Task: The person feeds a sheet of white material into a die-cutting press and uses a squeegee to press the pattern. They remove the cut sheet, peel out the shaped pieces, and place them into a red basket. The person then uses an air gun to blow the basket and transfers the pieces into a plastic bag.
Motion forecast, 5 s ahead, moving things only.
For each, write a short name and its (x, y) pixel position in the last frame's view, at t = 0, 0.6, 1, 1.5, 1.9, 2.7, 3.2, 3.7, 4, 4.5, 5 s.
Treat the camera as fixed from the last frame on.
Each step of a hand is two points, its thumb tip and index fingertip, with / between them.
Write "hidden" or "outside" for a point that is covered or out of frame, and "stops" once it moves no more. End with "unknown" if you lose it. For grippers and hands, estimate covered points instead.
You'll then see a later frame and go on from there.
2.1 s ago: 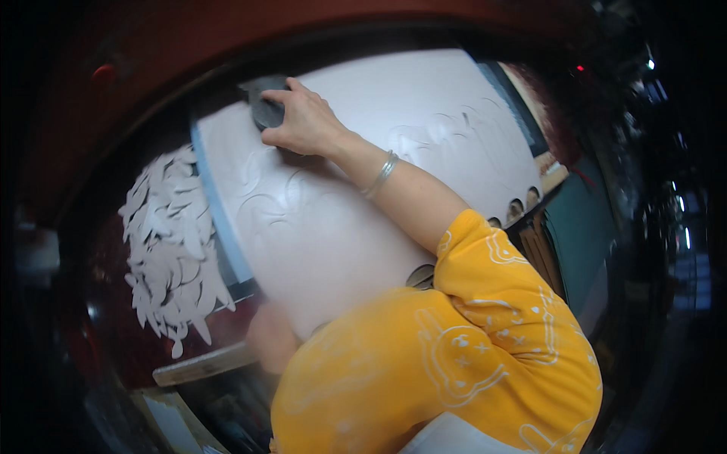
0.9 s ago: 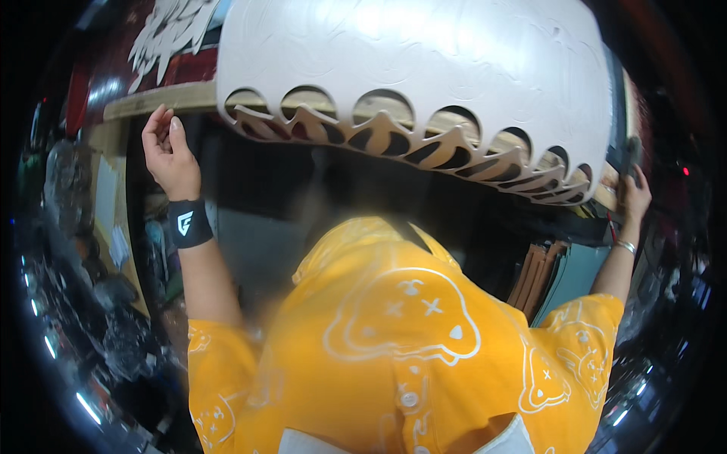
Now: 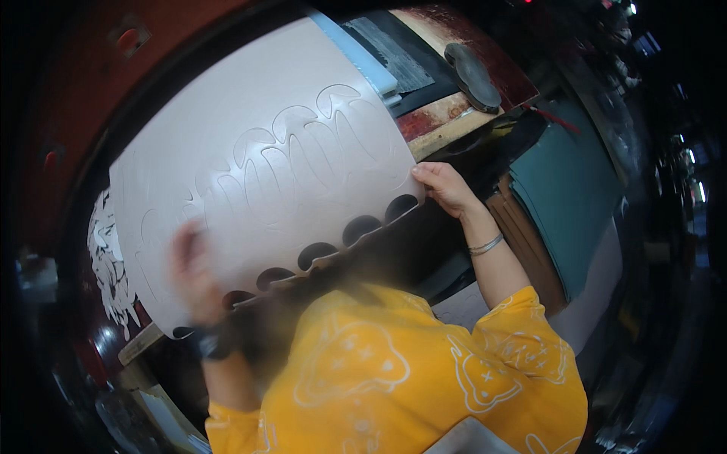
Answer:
large white die-cut sheet: (267, 165) (286, 164) (286, 164) (271, 158) (263, 169) (249, 172) (243, 185) (234, 184) (250, 184) (213, 189) (208, 181)
bunch of small white V-shaped cutouts: hidden (251, 140) (319, 172) (338, 188) (308, 176) (242, 194) (289, 206) (291, 206) (206, 177) (251, 239) (209, 206)
left hand: (204, 251)/(191, 231) (249, 135)/(263, 132) (314, 177)/(320, 150) (352, 205)/(341, 178) (324, 176)/(325, 174) (237, 207)/(232, 177) (306, 231)/(291, 186) (299, 210)/(300, 188) (191, 171)/(198, 153) (258, 250)/(254, 221) (199, 207)/(209, 189)
right hand: (414, 168)/(409, 180) (427, 174)/(417, 173) (382, 229)/(361, 222) (407, 203)/(374, 205) (394, 198)/(362, 198) (335, 256)/(323, 248) (321, 233)/(312, 248) (324, 228)/(307, 232) (329, 226)/(312, 223) (280, 262)/(269, 262) (292, 279)/(277, 275)

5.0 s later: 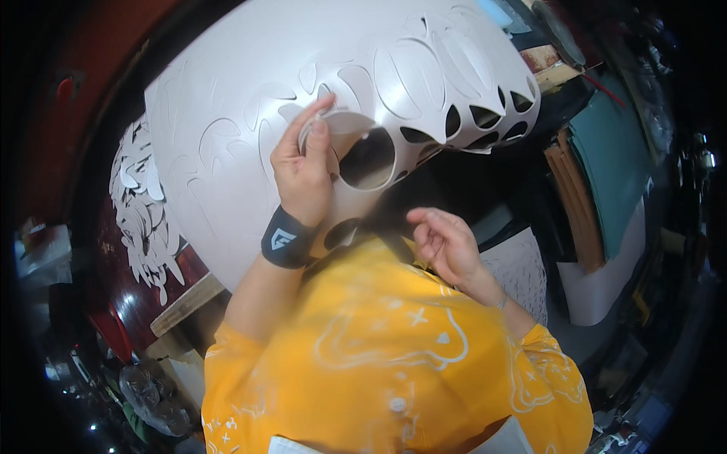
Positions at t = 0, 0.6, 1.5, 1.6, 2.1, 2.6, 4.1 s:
large white die-cut sheet: (329, 91) (335, 91) (304, 127) (308, 127) (299, 128) (280, 133) (261, 156)
bunch of small white V-shaped cutouts: (332, 120) (331, 124) (318, 198) (317, 199) (309, 194) (273, 225) (123, 281)
left hand: (321, 120)/(328, 101) (320, 126)/(324, 106) (328, 203)/(322, 176) (325, 204)/(318, 176) (311, 193)/(294, 161) (281, 230)/(267, 201) (127, 269)/(114, 260)
right hand: (421, 213)/(398, 210) (382, 160)/(383, 121) (356, 206)/(359, 200) (353, 203)/(358, 203) (357, 177)/(342, 193) (296, 237)/(290, 229) (319, 223)/(301, 205)

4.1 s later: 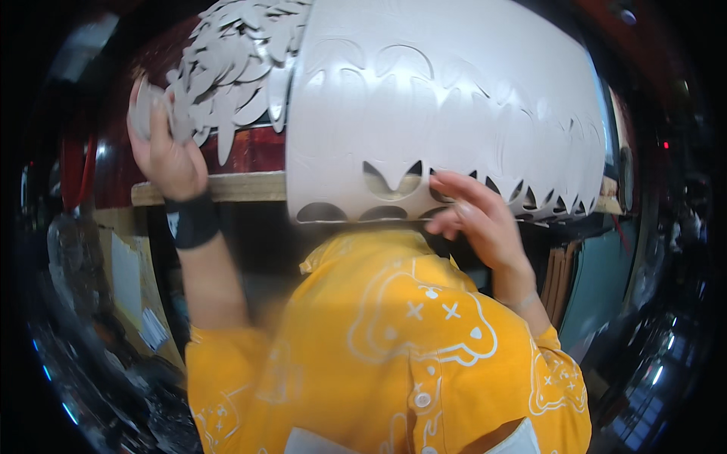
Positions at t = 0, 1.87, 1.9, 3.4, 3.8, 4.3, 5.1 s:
large white die-cut sheet: (443, 113) (455, 76) (454, 75) (462, 48) (479, 48) (478, 39) (477, 41)
small bunch of white cutouts: hidden hidden hidden (331, 61) (408, 93) (327, 8) outside
left hand: (174, 100)/(161, 80) (304, 73)/(320, 86) (307, 74)/(322, 86) (290, 34)/(315, 32) (293, 13)/(334, 14) (299, 5)/(326, 18) outside
right hand: (460, 204)/(438, 177) (323, 128)/(324, 110) (327, 137)/(328, 120) (329, 53)/(336, 35) (413, 83)/(413, 70) (318, 14)/(336, 6) outside

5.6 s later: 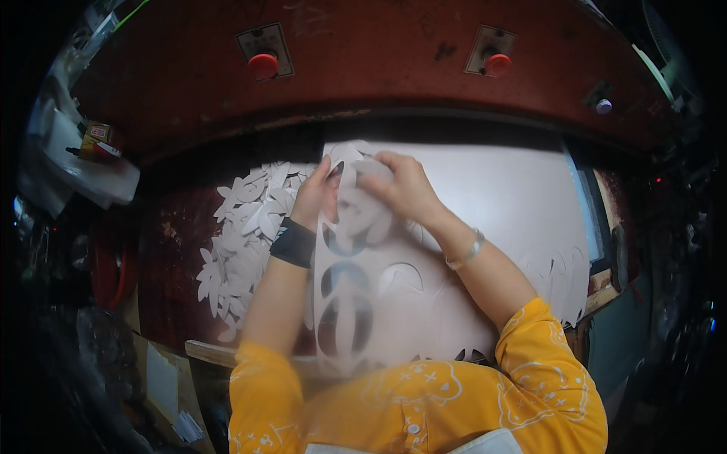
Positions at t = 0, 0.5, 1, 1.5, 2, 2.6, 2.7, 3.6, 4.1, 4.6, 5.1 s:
large white die-cut sheet: (466, 225) (444, 236) (443, 247) (448, 240) (445, 255) (438, 258) (439, 276) (441, 265) (447, 251) (451, 267) (447, 270)
small bunch of white cutouts: (369, 182) (366, 155) (240, 203) hidden hidden hidden hidden hidden hidden hidden hidden
large bunch of white leaf-shaped cutouts: hidden hidden hidden (454, 111) (446, 196) (461, 217) (422, 249) (497, 255) (428, 315) (444, 353) (460, 372)
left hand: (330, 156)/(350, 163) (329, 145)/(352, 144) (329, 159)/(355, 151) (361, 157)/(376, 156) (364, 158)/(383, 155) (368, 187)/(394, 197) (367, 190)/(393, 198) (352, 283)/(368, 277) (342, 275)/(364, 270) (362, 295)/(389, 294) (375, 309)/(404, 309)
right hand: (365, 184)/(367, 172) (355, 139)/(361, 134) (297, 110)/(308, 89) (441, 110)/(437, 107) (428, 178)/(429, 172) (440, 209)/(443, 192) (409, 244)/(411, 217) (508, 222)/(495, 213) (405, 294)/(405, 271) (432, 340)/(434, 330) (446, 379)/(459, 368)

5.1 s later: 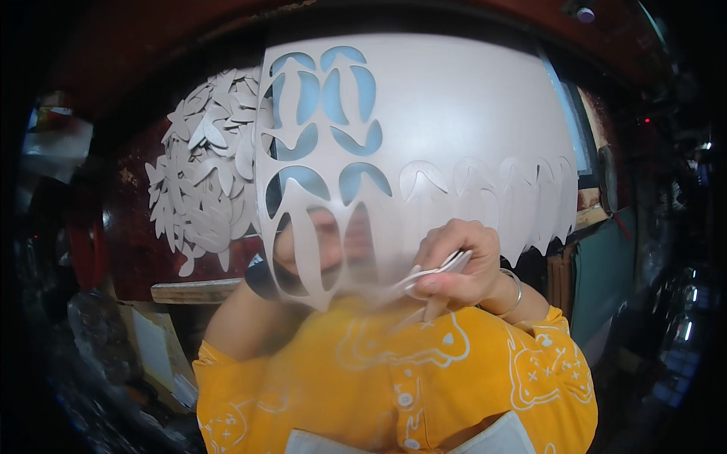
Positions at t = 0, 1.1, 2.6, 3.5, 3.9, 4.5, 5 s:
large white die-cut sheet: (415, 159) (415, 155) (416, 150) (439, 158) (447, 153) (449, 153) (458, 148)
large bunch of white leaf-shaped cutouts: (437, 272) (504, 298) (439, 228) (587, 271) (491, 171) (472, 230) (506, 215)
left hand: (333, 209)/(368, 209) (366, 209)/(379, 188) (395, 213)/(415, 213) (421, 223)/(435, 215) (427, 213)/(457, 184) (434, 215)/(445, 218) (469, 205)/(484, 204)
right hand: (420, 283)/(436, 267) (508, 292)/(496, 278) (426, 199)/(445, 198) (569, 253)/(564, 251) (487, 171)/(488, 154) (466, 236)/(479, 226) (499, 221)/(513, 203)

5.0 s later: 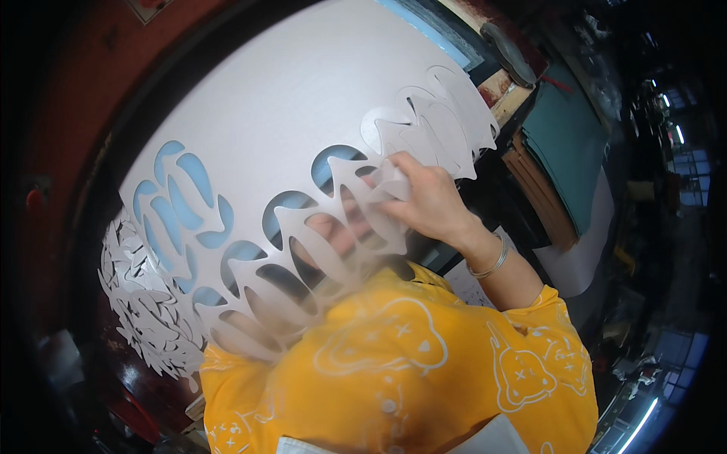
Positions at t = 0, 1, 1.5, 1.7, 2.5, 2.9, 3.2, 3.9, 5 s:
large white die-cut sheet: (301, 153) (327, 140) (324, 137) (323, 135) (326, 132) (323, 131) (347, 116) (358, 111) (349, 114)
large bunch of white leaf-shaped cutouts: (390, 184) (406, 171) (506, 172) (592, 153) (423, 87) (432, 100) (491, 96) (463, 155) (436, 70)
left hand: (347, 200)/(366, 183) (365, 164)/(382, 168) (369, 145)/(403, 139) (365, 146)/(394, 143) (390, 176)/(403, 146) (395, 184)/(404, 156) (413, 186)/(377, 167) (400, 130)/(421, 126) (405, 127)/(411, 111)
right hand: (386, 195)/(390, 166) (396, 178)/(408, 153) (518, 155)/(519, 156) (602, 134)/(594, 128) (403, 100)/(406, 83) (422, 99)/(432, 91) (481, 85)/(470, 62) (452, 157)/(454, 139) (430, 76)/(432, 71)

